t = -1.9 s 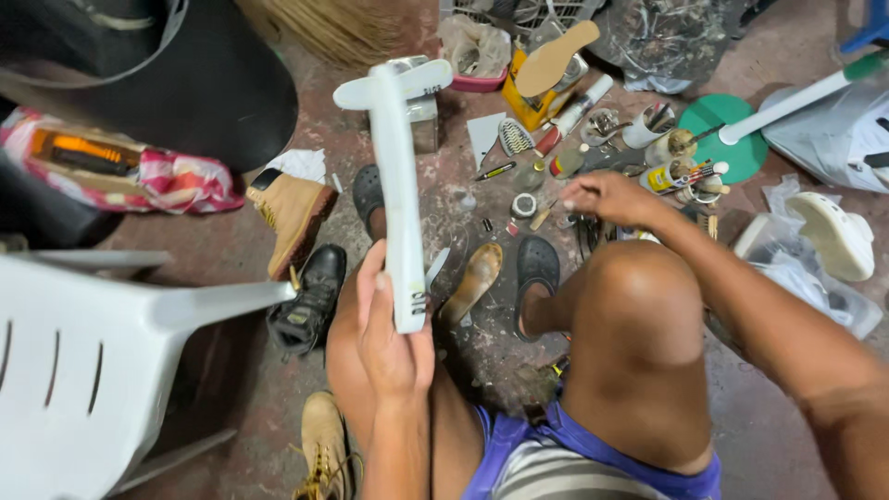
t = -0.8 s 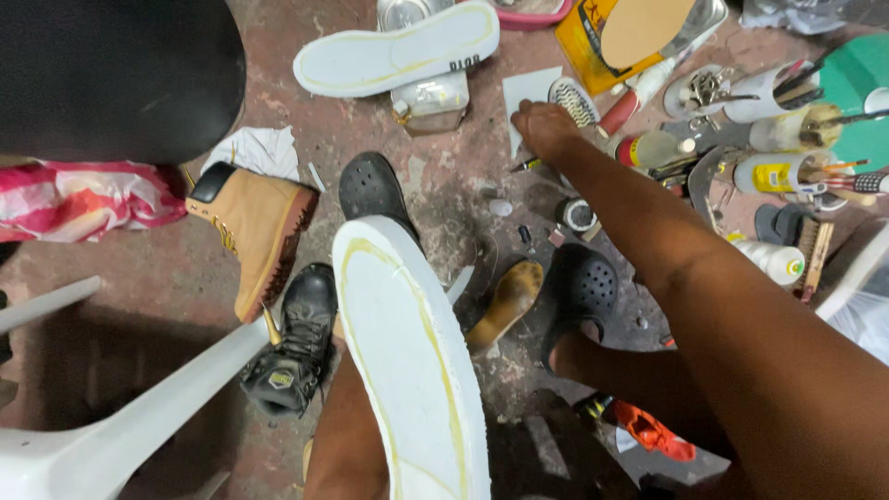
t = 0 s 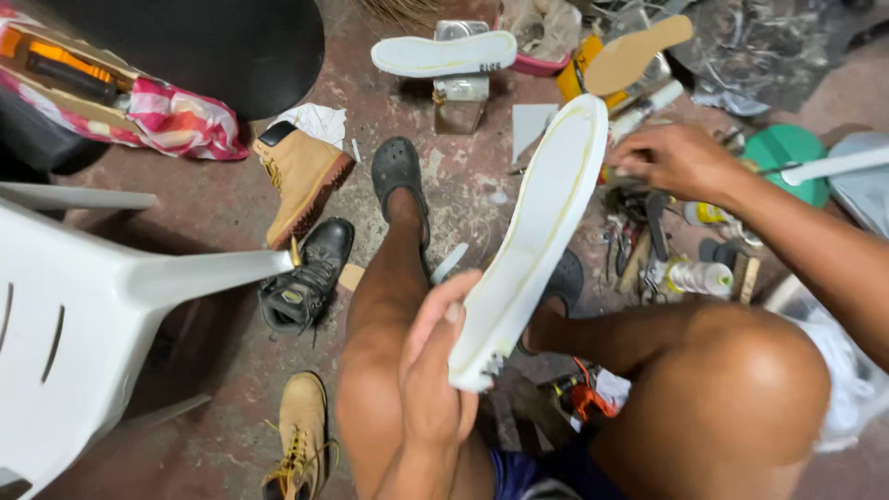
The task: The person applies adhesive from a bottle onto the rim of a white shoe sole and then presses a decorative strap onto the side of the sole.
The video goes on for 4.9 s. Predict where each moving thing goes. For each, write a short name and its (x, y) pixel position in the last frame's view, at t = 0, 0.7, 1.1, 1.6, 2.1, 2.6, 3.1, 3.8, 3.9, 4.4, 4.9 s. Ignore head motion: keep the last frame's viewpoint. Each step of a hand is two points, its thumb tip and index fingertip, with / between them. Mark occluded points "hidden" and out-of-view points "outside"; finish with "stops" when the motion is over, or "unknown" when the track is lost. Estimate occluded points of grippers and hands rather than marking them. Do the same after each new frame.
white shoe sole with black lettering: (539, 239) (680, 388) (677, 389) (670, 386) (687, 393) (687, 387) (693, 390) (744, 435) (752, 443) (757, 447) (771, 449)
small black letter R: hidden hidden hidden (641, 446) (622, 458) (617, 449) (624, 452) (638, 464) (650, 466) (647, 467) (651, 478)
left hand: (454, 307)/(481, 278) (562, 374)/(601, 372) (564, 374)/(603, 371) (562, 376)/(602, 376) (571, 380)/(612, 380) (571, 382)/(612, 381) (572, 385)/(614, 385) (566, 414)/(613, 395) (597, 475)/(616, 407) (650, 499)/(650, 467) (652, 489)/(652, 477)
right hand: (627, 166)/(621, 156) (680, 446)/(680, 423) (645, 461)/(645, 438) (649, 459)/(648, 432) (632, 464)/(632, 450) (634, 453)/(630, 447) (631, 465)/(641, 442) (704, 459)/(710, 448) (705, 455)/(712, 442) (704, 459)/(714, 443) (710, 465)/(723, 450)

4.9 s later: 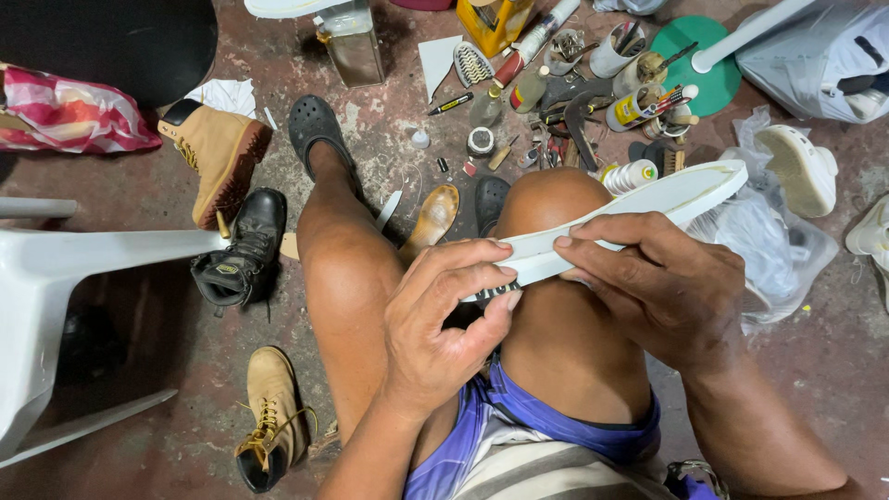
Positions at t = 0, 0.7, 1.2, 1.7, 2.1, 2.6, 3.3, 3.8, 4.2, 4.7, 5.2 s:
white shoe sole with black lettering: (600, 226) (598, 225) (605, 229) (612, 234) (609, 232) (610, 223) (607, 221) (485, 145) (245, 243) (206, 252) (155, 215)
left hand: (514, 293)/(501, 275) (525, 296)/(496, 262) (509, 307)/(494, 259) (507, 303)/(490, 243) (491, 300)/(489, 243) (509, 283)/(486, 220) (496, 297)/(498, 239) (366, 277)/(396, 221) (246, 282)/(290, 240) (326, 170)/(338, 170) (360, 128)/(337, 145)
right hand: (570, 269)/(566, 242) (572, 265)/(571, 240) (569, 280)/(568, 254) (571, 284)/(568, 264) (568, 283)/(567, 262) (567, 273)/(561, 254) (565, 271)/(560, 250) (735, 287)/(757, 227) (586, 297)/(584, 287) (550, 289)/(548, 288) (471, 202)/(470, 190)

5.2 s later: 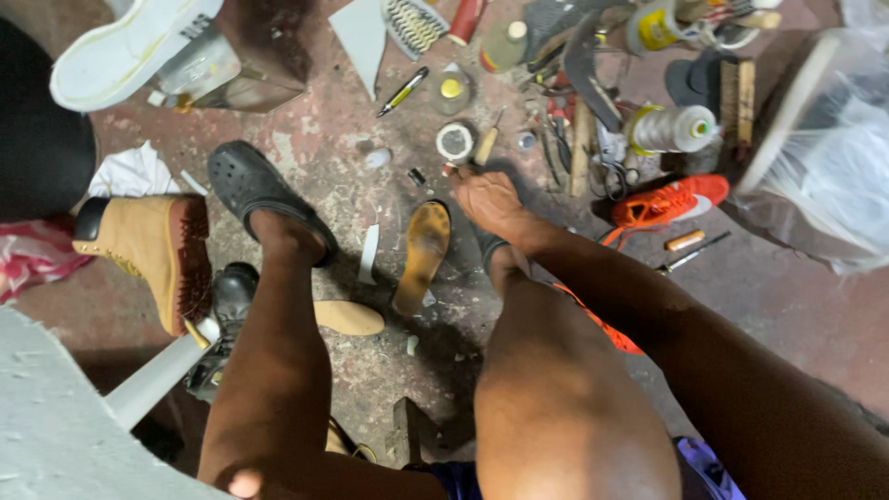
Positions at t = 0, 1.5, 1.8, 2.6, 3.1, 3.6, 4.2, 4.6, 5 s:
white shoe sole with black lettering: (62, 424) (186, 451) outside outside outside outside outside outside outside
small piece of reddish sandpaper: (450, 169) (675, 383) outside outside outside outside outside outside outside
left hand: (273, 171)/(262, 188) outside/(286, 414) outside/(431, 429) outside outside outside outside outside outside
right hand: (459, 194)/(453, 176) (660, 376)/(652, 360) outside/(673, 451) outside outside outside outside outside outside

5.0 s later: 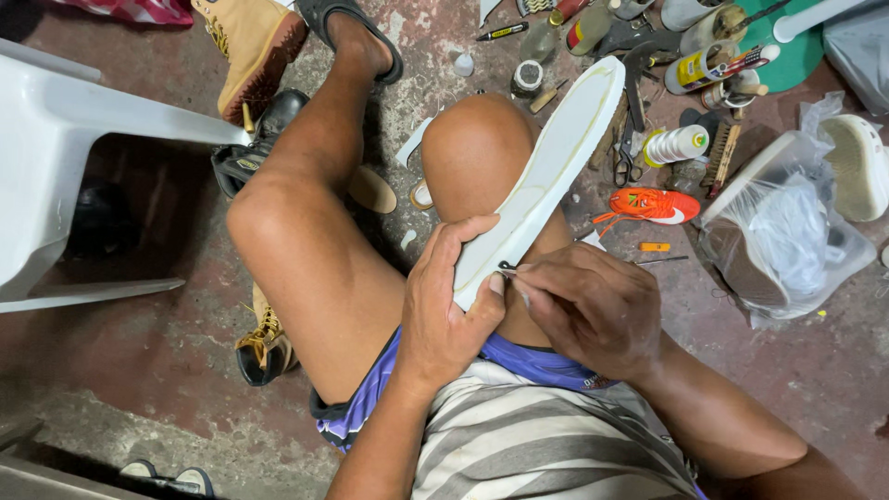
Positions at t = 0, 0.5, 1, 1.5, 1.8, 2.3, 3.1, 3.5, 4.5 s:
white shoe sole with black lettering: (542, 181) (544, 182) (549, 179) (550, 175) (547, 176) (551, 179) (550, 180) (562, 181) (551, 183)
small piece of reddish sandpaper: (511, 272) (508, 275) (523, 273) (510, 270) (509, 272) (517, 277) (539, 294) (562, 285) (526, 289)
small black letter R: (506, 267) (506, 268) (508, 268) (506, 265) (505, 265) (511, 272) (506, 279) (518, 281) (532, 277)
left hand: (497, 278)/(489, 221) (498, 280)/(491, 221) (497, 282)/(494, 222) (505, 280)/(496, 221) (504, 279)/(493, 222) (505, 281)/(494, 224) (502, 288)/(492, 228) (503, 328)/(499, 228) (526, 323)/(491, 227)
right hand: (525, 283)/(532, 270) (525, 284)/(529, 273) (537, 282)/(553, 271) (527, 281)/(536, 273) (525, 283)/(531, 273) (529, 288)/(539, 277) (546, 309)/(555, 299) (569, 293)/(595, 272) (537, 296)/(561, 290)

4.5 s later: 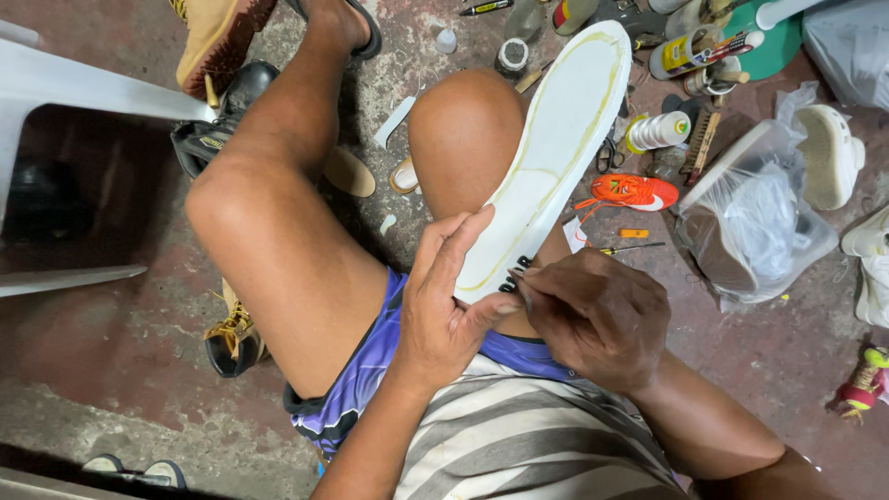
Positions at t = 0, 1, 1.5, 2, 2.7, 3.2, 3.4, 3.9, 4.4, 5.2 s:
white shoe sole with black lettering: (546, 164) (516, 236) (519, 239) (519, 309) (540, 315) (546, 315) stops
small piece of reddish sandpaper: (517, 275) (514, 244) (517, 253) (507, 290) (519, 287) (517, 289) (519, 289) (513, 290) hidden hidden
small black letter R: (524, 262) (467, 253) (464, 265) (496, 306) (512, 302) (514, 298) (517, 297) (515, 301) hidden hidden
left hand: (517, 309)/(482, 210) (435, 278)/(412, 195) (457, 274)/(408, 196) (485, 312)/(437, 189) (498, 318)/(469, 189) (502, 309)/(476, 192) (503, 312)/(478, 193) (505, 311)/(483, 191) stops
right hand: (528, 282)/(553, 276) (522, 241)/(538, 225) (522, 256)/(540, 219) (514, 304)/(502, 264) (532, 300)/(535, 273) (538, 301)/(533, 279) (538, 301)/(535, 277) (541, 302)/(532, 279) (550, 307)/(530, 284) (546, 299)/(534, 283)

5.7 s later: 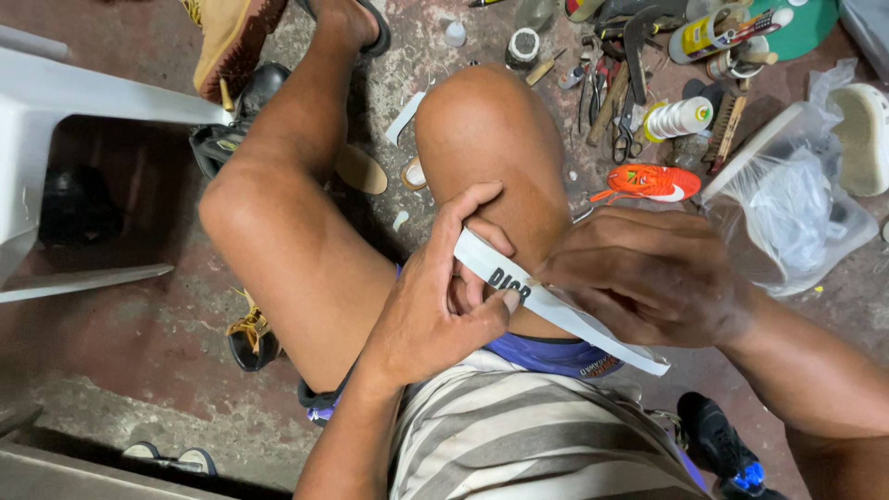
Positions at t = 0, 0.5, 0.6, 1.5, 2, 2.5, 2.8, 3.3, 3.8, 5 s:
white shoe sole with black lettering: (558, 306) (545, 282) (549, 270) (554, 236) (560, 228) (569, 226) (575, 218) (585, 218) (585, 217) (580, 211)
small piece of reddish sandpaper: (536, 282) (570, 263) (593, 250) (535, 209) (524, 211) (514, 214) (567, 246) (522, 268) stops
small black letter R: (524, 293) (523, 291) (523, 283) (505, 259) (499, 257) (494, 257) (500, 255) (503, 265) stops
left hand: (508, 304)/(488, 183) (506, 300)/(490, 193) (508, 298)/(491, 199) (500, 281)/(466, 232) (485, 289)/(460, 222) (490, 262)/(477, 224) (493, 264)/(481, 229) (497, 275)/(484, 241) stops
right hand: (566, 285)/(556, 266) (583, 268)/(617, 269) (601, 259)/(643, 257) (549, 216)/(558, 206) (537, 221)/(544, 212) (533, 221)/(532, 213) (561, 247)/(582, 231) (524, 272)/(550, 255) (530, 273)/(547, 262) (528, 278)/(550, 270)

